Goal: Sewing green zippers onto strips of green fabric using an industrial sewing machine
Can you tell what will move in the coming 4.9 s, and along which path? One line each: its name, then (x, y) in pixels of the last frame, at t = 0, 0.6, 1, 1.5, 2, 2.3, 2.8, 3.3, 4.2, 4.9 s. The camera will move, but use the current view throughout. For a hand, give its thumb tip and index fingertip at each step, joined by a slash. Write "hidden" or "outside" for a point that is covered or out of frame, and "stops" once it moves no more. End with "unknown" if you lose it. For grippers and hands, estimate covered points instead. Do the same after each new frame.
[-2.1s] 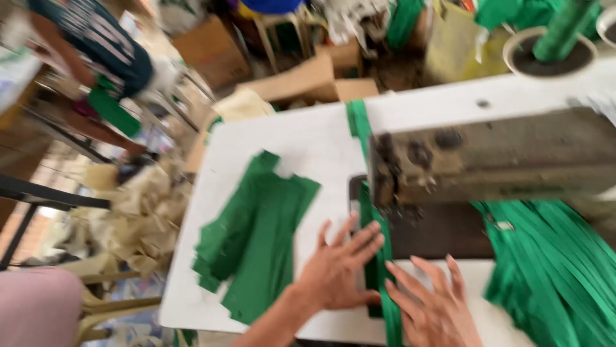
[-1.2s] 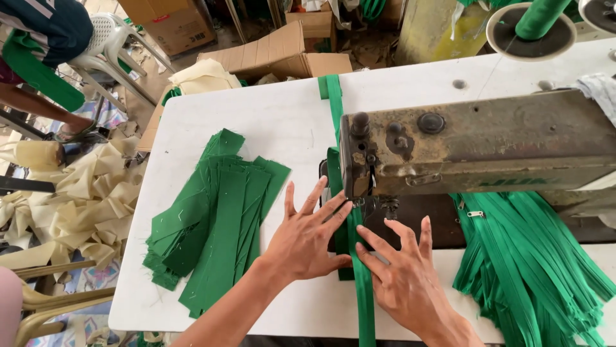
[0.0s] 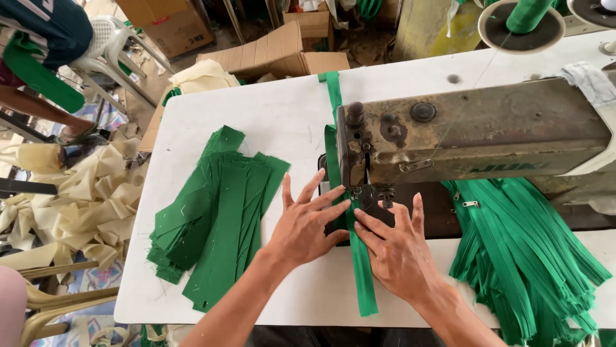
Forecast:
green zipper: (356, 227) (357, 224) (355, 213) (354, 211) (354, 212) (354, 210) (351, 199) (352, 203) stops
dark green fabric strip: (335, 183) (336, 182) (334, 168) (333, 171) (335, 170) (334, 168) (332, 164) (332, 164) (334, 174) (332, 173)
left hand: (349, 234)/(350, 204) (348, 234)/(353, 213) (349, 220)/(354, 208) (348, 222)/(350, 213) (349, 224)/(353, 208) (347, 216)/(350, 207) (351, 207)/(347, 206) (346, 201)/(339, 209) (332, 249)/(342, 221) (336, 247)/(339, 220)
right hand: (374, 242)/(356, 224) (369, 238)/(358, 227) (363, 227)/(356, 215) (361, 220)/(354, 212) (368, 224)/(358, 219) (369, 214)/(358, 215) (365, 206)/(360, 206) (368, 199)/(360, 203) (372, 247)/(359, 221) (373, 248)/(358, 222)

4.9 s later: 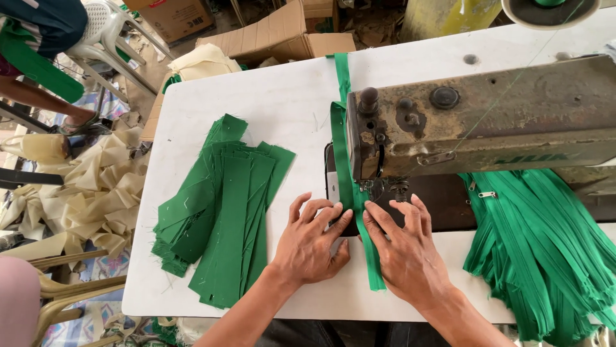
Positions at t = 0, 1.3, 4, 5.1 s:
green zipper: (358, 198) (358, 191) (355, 179) (350, 133)
dark green fabric strip: (342, 164) (344, 154) (341, 152) (339, 96)
left hand: (346, 241)/(349, 213) (352, 228)/(359, 190) (365, 220)/(360, 190) (351, 153)/(351, 126)
right hand: (384, 241)/(369, 214) (366, 245)/(365, 201) (561, 273)/(575, 229) (340, 268)/(361, 213)

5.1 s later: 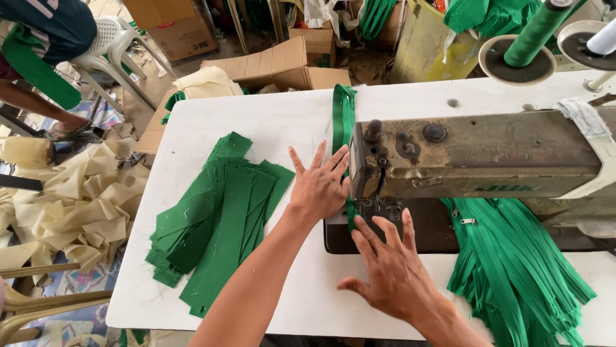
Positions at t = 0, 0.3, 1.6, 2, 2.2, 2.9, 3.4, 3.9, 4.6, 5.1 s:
green zipper: (348, 159) (346, 147) (349, 142) stops
green zipper: hidden hidden (452, 287) (367, 312) (350, 322) (373, 321) (372, 315) (368, 326) (361, 315) (361, 330)
dark green fabric strip: hidden hidden hidden (214, 255) (214, 255) (214, 255) (240, 231) (341, 283) (306, 246) (303, 262)
left hand: (349, 177)/(350, 153) (349, 188)/(351, 170) (373, 334)/(377, 315) (364, 294)/(372, 276) (355, 285)/(360, 278) (238, 221)/(225, 211) (225, 215)/(226, 212) (336, 269)/(335, 253) (364, 283)/(364, 286) (312, 227)/(317, 209)
right hand: (335, 283)/(357, 232) (332, 285)/(354, 230) (454, 277)/(451, 269) outside/(363, 334) outside (381, 300)/(379, 293) (377, 301)/(374, 294) (371, 307)/(368, 308) (370, 287)/(370, 285) (369, 315)/(373, 320)

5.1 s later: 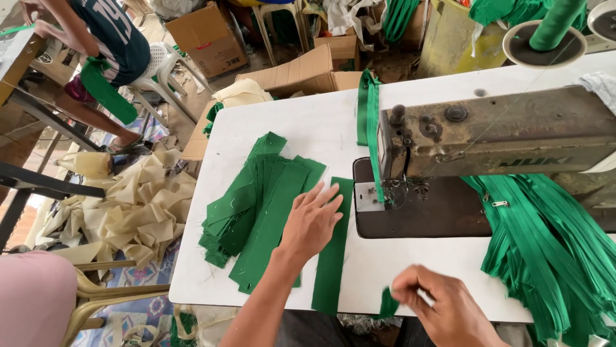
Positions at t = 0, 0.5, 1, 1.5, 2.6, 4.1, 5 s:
green zipper: (388, 305) (392, 290) (390, 286) (392, 290) (394, 286) (387, 284) (386, 272)
dark green fabric strip: (332, 246) (379, 264) (378, 271) (378, 270) (380, 277) (375, 274) (375, 269)
left hand: (339, 215)/(343, 199) (379, 266)/(379, 247) (376, 282)/(379, 260) (389, 271)/(377, 245) (382, 253)/(374, 230) (379, 237)/(377, 223) (382, 235)/(381, 229)
right hand: (395, 292)/(400, 296) (390, 265)/(399, 273) (389, 256)/(394, 256) (389, 243)/(392, 243) (385, 237)/(392, 234) (386, 233)/(384, 224) (390, 234)/(389, 224)

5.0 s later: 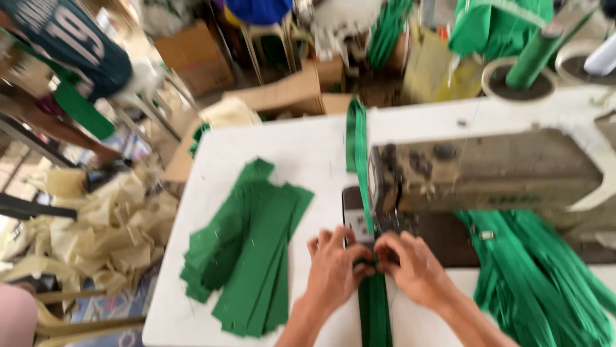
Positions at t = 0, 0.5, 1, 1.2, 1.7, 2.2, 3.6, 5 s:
green zipper: (377, 308) (374, 295) (378, 322) (377, 324) (376, 321) (374, 319) stops
dark green fabric strip: (366, 307) (363, 293) (367, 317) (367, 317) (364, 314) (361, 311) stops
left hand: (373, 269)/(371, 263) (357, 270)/(350, 270) (374, 304)/(375, 277) (380, 310)/(375, 279) (377, 308)/(373, 279) stops

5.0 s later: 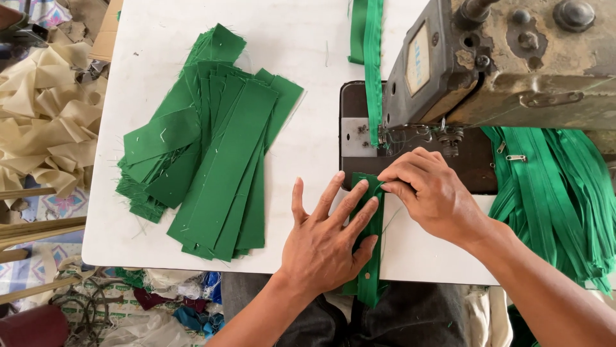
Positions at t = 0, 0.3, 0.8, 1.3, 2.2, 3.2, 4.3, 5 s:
right hand: (385, 185)/(382, 180) (385, 183)/(383, 181) (386, 184)/(377, 175) (382, 182)/(384, 184) (387, 181)/(377, 182) (387, 186)/(381, 190) (386, 195)/(383, 190) (393, 202)/(391, 188)

